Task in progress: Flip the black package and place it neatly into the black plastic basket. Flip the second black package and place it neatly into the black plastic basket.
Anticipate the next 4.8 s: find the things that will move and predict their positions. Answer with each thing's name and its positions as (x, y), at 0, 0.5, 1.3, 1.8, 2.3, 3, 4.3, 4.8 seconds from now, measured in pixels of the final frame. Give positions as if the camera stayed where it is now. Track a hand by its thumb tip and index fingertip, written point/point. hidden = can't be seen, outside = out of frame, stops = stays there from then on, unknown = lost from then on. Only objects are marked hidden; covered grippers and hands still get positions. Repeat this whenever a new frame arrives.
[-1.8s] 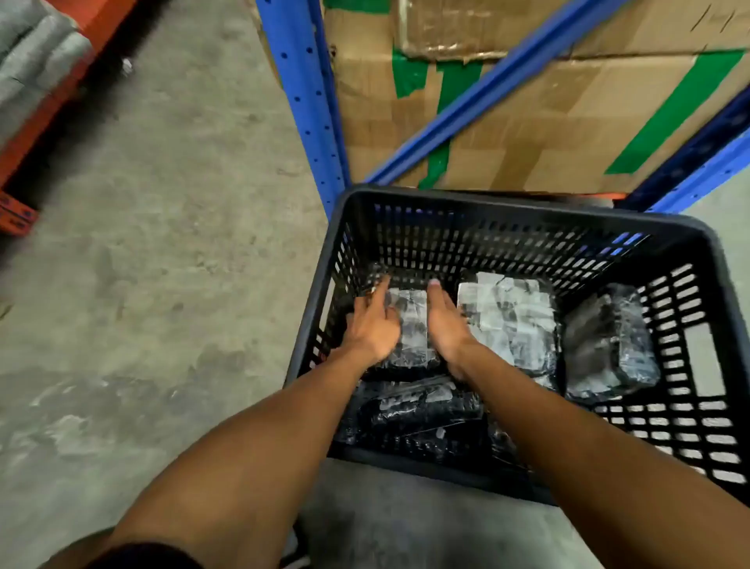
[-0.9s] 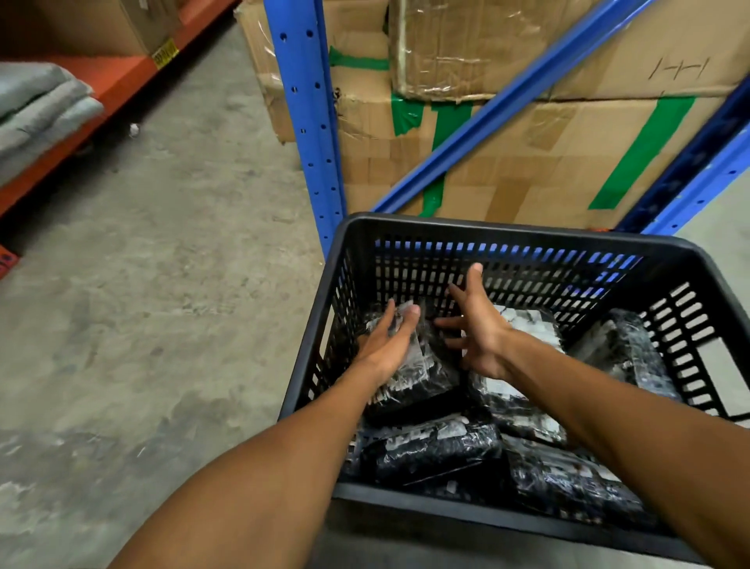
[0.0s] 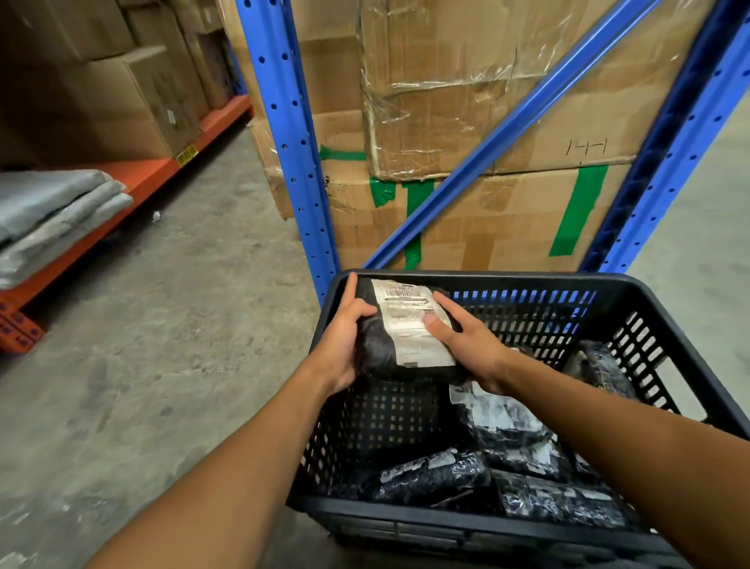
black wrapped package with white label: (407, 330) (391, 362) (392, 395) (397, 402) (397, 402) (397, 402) hidden hidden
black wrapped package with white label: (502, 408) (502, 408) (502, 408) (502, 408) (496, 387) (445, 352) (404, 395) (400, 392)
left hand: (377, 312)/(359, 275) (384, 364)/(373, 320) (379, 408)/(383, 365) (413, 357)/(418, 331) (498, 377)/(489, 344) (431, 332)/(411, 287) (380, 396)/(387, 350) (384, 387)/(380, 351)
right hand: (424, 314)/(432, 293) (415, 355)/(417, 329) (403, 407)/(414, 377) (452, 341)/(443, 347) (517, 338)/(510, 349) (477, 315)/(475, 310) (412, 395)/(428, 349) (407, 384)/(417, 347)

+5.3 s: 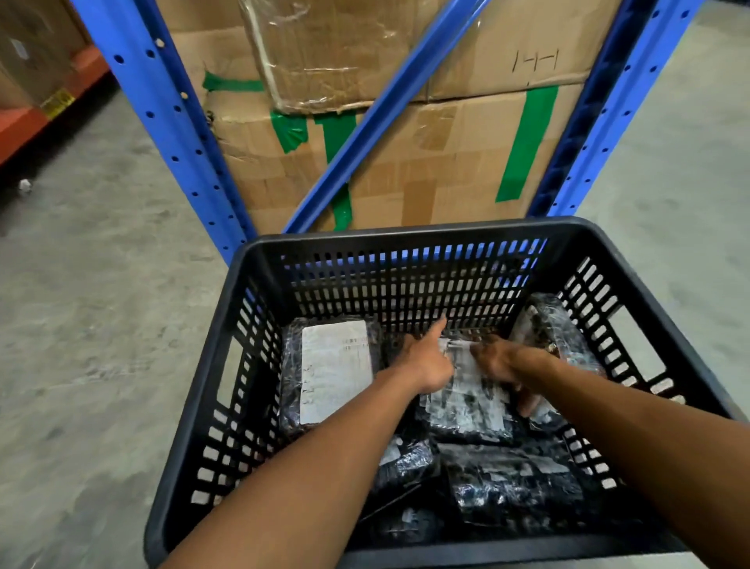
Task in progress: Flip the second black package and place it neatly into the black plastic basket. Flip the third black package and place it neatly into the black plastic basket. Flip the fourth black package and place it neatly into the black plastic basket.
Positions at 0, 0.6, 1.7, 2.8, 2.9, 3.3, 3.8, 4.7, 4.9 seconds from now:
black wrapped package with white label: (466, 389) (473, 361) (328, 330) (319, 389) (318, 384) (327, 383) (331, 371) stops
black wrapped package with white label: (555, 346) (555, 346) (555, 346) (555, 346) (555, 346) (555, 346) (556, 379) (499, 366) (492, 366)
left hand: (438, 363)/(442, 314) (470, 339)/(445, 324) (327, 286)/(344, 268) (300, 369)/(308, 318) (297, 366)/(306, 316) (316, 350)/(320, 313) (525, 338)/(515, 311) (457, 368)/(459, 331) (456, 383)/(450, 338)
right hand: (473, 346)/(477, 347) (492, 288)/(481, 308) (387, 239)/(388, 225) (349, 365)/(354, 316) (349, 363)/(354, 315) (369, 342)/(372, 308) (538, 289)/(541, 287) (491, 357)/(498, 320) (487, 367)/(487, 320)

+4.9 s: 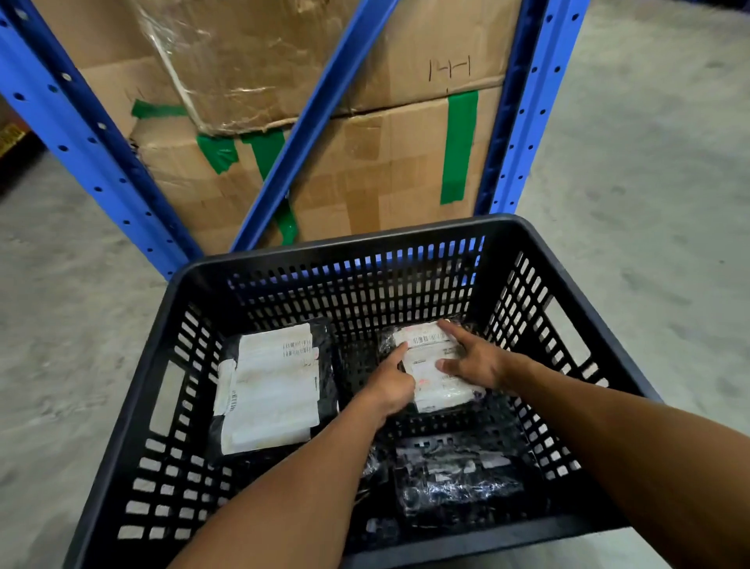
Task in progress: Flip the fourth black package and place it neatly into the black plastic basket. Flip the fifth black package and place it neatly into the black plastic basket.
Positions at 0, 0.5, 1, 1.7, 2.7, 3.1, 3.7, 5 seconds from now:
black wrapped package with white label: (434, 366) (438, 435) stops
black wrapped package with white label: (457, 476) (457, 476) (461, 470) (428, 366) (427, 372) (367, 421) (367, 421) hidden
black wrapped package with white label: (373, 469) (373, 469) (373, 469) (373, 469) (373, 469) (373, 469) (360, 448) (433, 349)
left hand: (411, 385)/(405, 342) (423, 387)/(436, 363) (431, 479)/(437, 454) (414, 334)/(400, 271) (405, 345)/(402, 312) (394, 362)/(399, 351) (297, 419)/(293, 420) (396, 335)/(391, 303)
right hand: (439, 367)/(439, 320) (443, 374)/(438, 361) (492, 498)/(487, 446) (462, 284)/(453, 272) (442, 357)/(442, 316) (399, 390)/(397, 376) (350, 426)/(350, 388) (432, 341)/(450, 296)

